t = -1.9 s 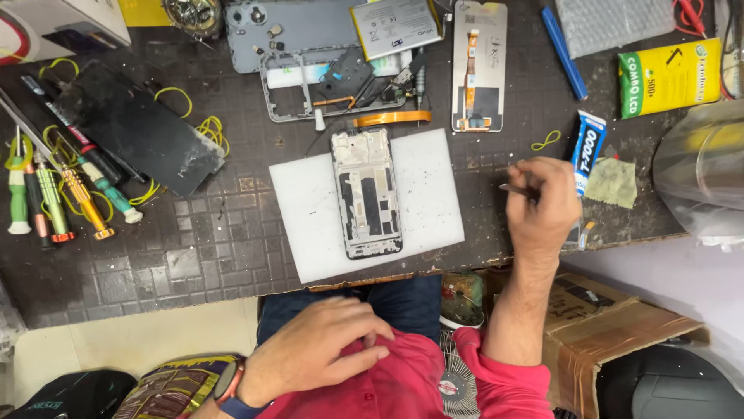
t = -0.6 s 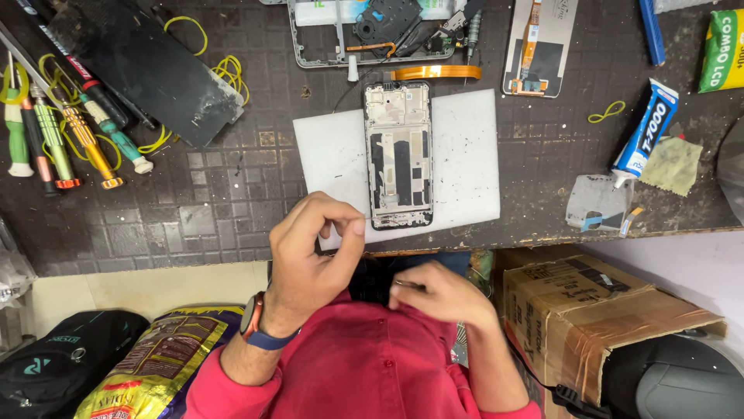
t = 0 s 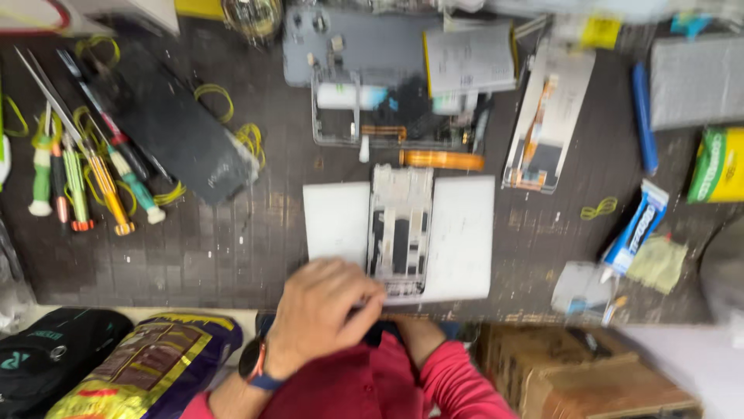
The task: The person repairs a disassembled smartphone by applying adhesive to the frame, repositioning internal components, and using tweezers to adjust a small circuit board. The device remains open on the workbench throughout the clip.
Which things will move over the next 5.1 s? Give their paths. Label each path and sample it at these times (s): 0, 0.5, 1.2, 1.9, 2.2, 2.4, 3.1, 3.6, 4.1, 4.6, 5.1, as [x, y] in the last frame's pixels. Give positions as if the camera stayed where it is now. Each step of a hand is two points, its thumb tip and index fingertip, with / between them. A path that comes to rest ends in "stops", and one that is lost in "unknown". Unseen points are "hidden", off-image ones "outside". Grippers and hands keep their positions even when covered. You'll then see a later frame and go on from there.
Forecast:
metal tweezers: hidden hidden [444, 377] [485, 234] stops
translucent plastic backing film: hidden hidden [334, 299] [333, 304] [332, 304] [331, 305] [332, 305] [330, 306] [331, 307] [347, 308] [338, 307]
left hand: [377, 297]/[369, 296] [368, 294]/[360, 293] [364, 286]/[358, 285] [361, 290]/[355, 291] [361, 295]/[356, 292] [363, 296]/[358, 293] [361, 299]/[356, 297] [358, 297]/[355, 295] [359, 300]/[356, 299] [339, 285]/[357, 288] [329, 278]/[346, 284]
right hand: [361, 247]/[364, 237] [391, 228]/[396, 223] [446, 385]/[449, 374] [441, 268]/[468, 244] [376, 295]/[386, 288] [379, 294]/[391, 286] [384, 293]/[391, 291] [378, 300]/[387, 301] [373, 297]/[384, 295] [380, 294]/[390, 290] [389, 292]/[394, 288]

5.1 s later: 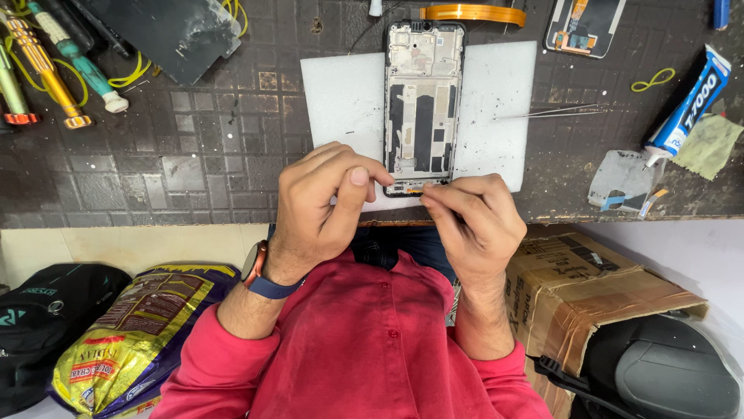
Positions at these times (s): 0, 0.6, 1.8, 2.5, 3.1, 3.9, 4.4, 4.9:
small orange flex circuit strip: [416, 191] [404, 187] hidden hidden [458, 219] [418, 190] [413, 188] [412, 186]
translucent plastic backing film: [374, 203] [376, 202] [398, 203] [363, 206] [367, 206] [347, 201] stops
left hand: [365, 165]/[382, 177] [368, 169]/[382, 183] [405, 204]/[397, 191] [390, 191]/[382, 188] [397, 201]/[391, 200] [376, 190]/[371, 184] [381, 193]/[376, 192] [382, 197]/[377, 193]
right hand: [425, 193]/[436, 185] [418, 195]/[424, 182] [440, 198]/[445, 187] [477, 198]/[494, 193] [464, 214]/[484, 215] [421, 194]/[439, 200] [413, 194]/[432, 197] [414, 192]/[430, 197]

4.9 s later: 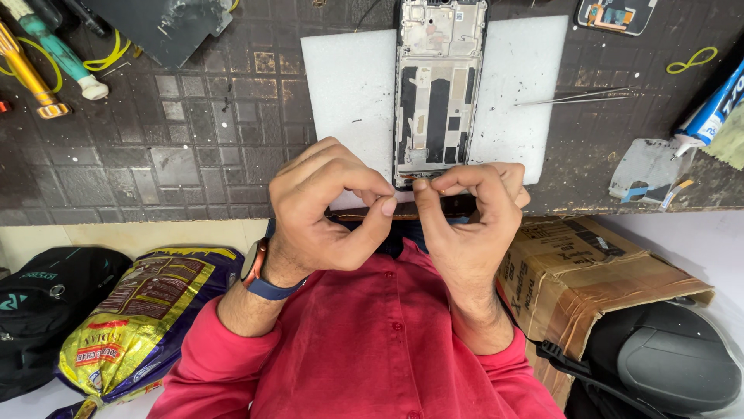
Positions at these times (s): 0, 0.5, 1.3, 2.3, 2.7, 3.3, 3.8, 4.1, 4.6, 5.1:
metal tweezers: [578, 98] [578, 98] [578, 98] [578, 98] [578, 98] [536, 242] [504, 239] [478, 227] [488, 232] [458, 200]
translucent plastic backing film: [351, 200] [389, 198] [366, 197] [367, 192] [367, 194] [367, 192] [368, 194] stops
left hand: [385, 192]/[381, 189] [394, 198]/[384, 192] [388, 202]/[404, 178] [394, 202]/[405, 178] [403, 197]/[403, 178] [406, 194]/[405, 175] [405, 196]/[406, 176] [404, 197]/[406, 176] [403, 196]/[405, 181] [403, 200]/[404, 183]
right hand: [420, 183]/[437, 189] [420, 181]/[436, 187] [417, 181]/[433, 187] [451, 182]/[457, 172] [586, 114]/[601, 96] [486, 220]/[510, 216] [460, 212]/[489, 216] [438, 197]/[468, 204] [473, 198]/[482, 193] [444, 191]/[455, 188]

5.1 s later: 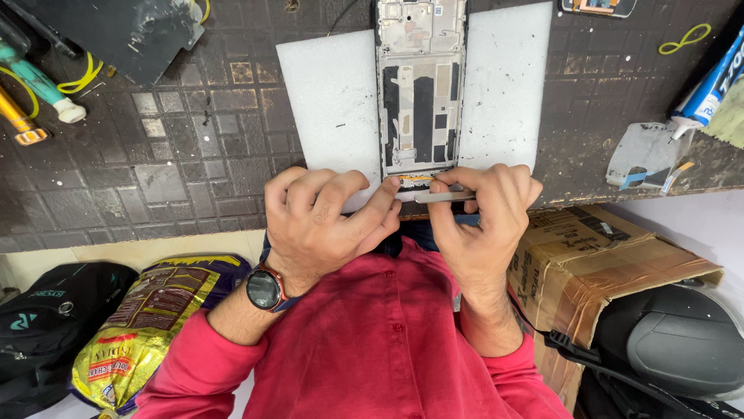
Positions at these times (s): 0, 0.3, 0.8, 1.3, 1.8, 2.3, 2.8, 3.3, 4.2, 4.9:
metal tweezers: [448, 197] [444, 190] [442, 189] [443, 188] [495, 193] [538, 202] [525, 206] [523, 206] [519, 207] [514, 211]
left hand: [393, 200]/[391, 183] [393, 201]/[392, 181] [393, 199]/[390, 180] [391, 203]/[403, 183] stops
right hand: [435, 188]/[444, 184] [436, 185]/[443, 183] [435, 183]/[442, 182] [434, 183]/[443, 182] [495, 184]/[490, 171] [492, 194]/[499, 186] [479, 187]/[485, 182] [476, 187]/[487, 182] [473, 186]/[487, 180] [469, 187]/[481, 182]

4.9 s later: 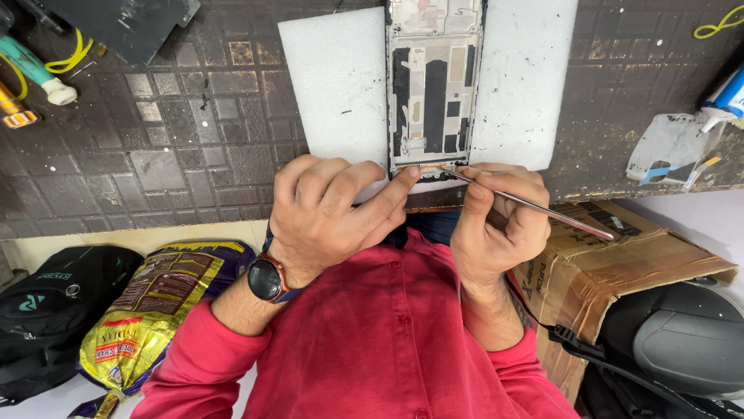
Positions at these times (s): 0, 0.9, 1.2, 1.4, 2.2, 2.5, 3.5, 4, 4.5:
metal tweezers: [529, 205] [516, 204] [514, 203] [509, 203] [504, 205] [495, 205] [493, 207] [491, 207] [488, 210]
left hand: [401, 195]/[412, 171] [396, 194]/[412, 169] [396, 195]/[413, 169] [401, 195]/[411, 169] [390, 184]/[387, 167] [391, 183]/[389, 157] stops
right hand: [480, 177]/[493, 172] [471, 175]/[484, 172] [469, 178]/[480, 172] [463, 176]/[475, 174] [455, 180]/[468, 174] [440, 176]/[452, 177] [439, 176]/[449, 178] [436, 180]/[448, 181] [434, 180]/[447, 182]

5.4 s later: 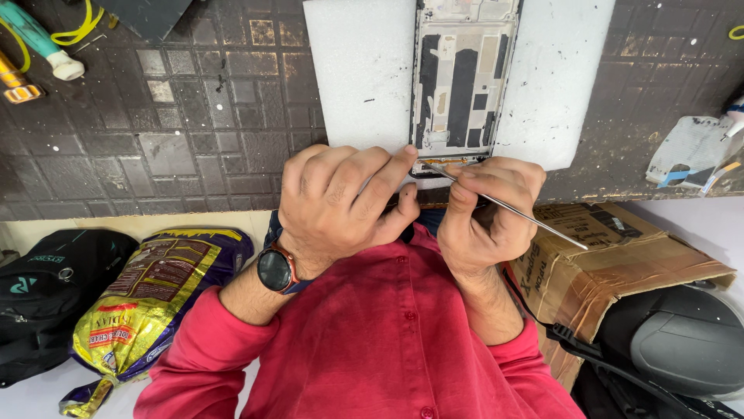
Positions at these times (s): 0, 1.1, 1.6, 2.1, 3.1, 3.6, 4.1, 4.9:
metal tweezers: [506, 206] [508, 206] [511, 204] [518, 203] [541, 209] [575, 206] [571, 194] [557, 198]
left hand: [402, 178]/[408, 149] [403, 179]/[409, 149] [408, 180]/[416, 157] [411, 187]/[421, 163] [408, 181]/[430, 161] [410, 178]/[434, 164] [397, 181]/[415, 156] [396, 177]/[411, 155]
right hand: [455, 172]/[467, 177] [453, 170]/[469, 173] [463, 168]/[476, 172] [473, 168]/[484, 170] [495, 174]/[508, 171] [532, 197]/[528, 183] [512, 170]/[527, 162] [496, 165]/[511, 163]

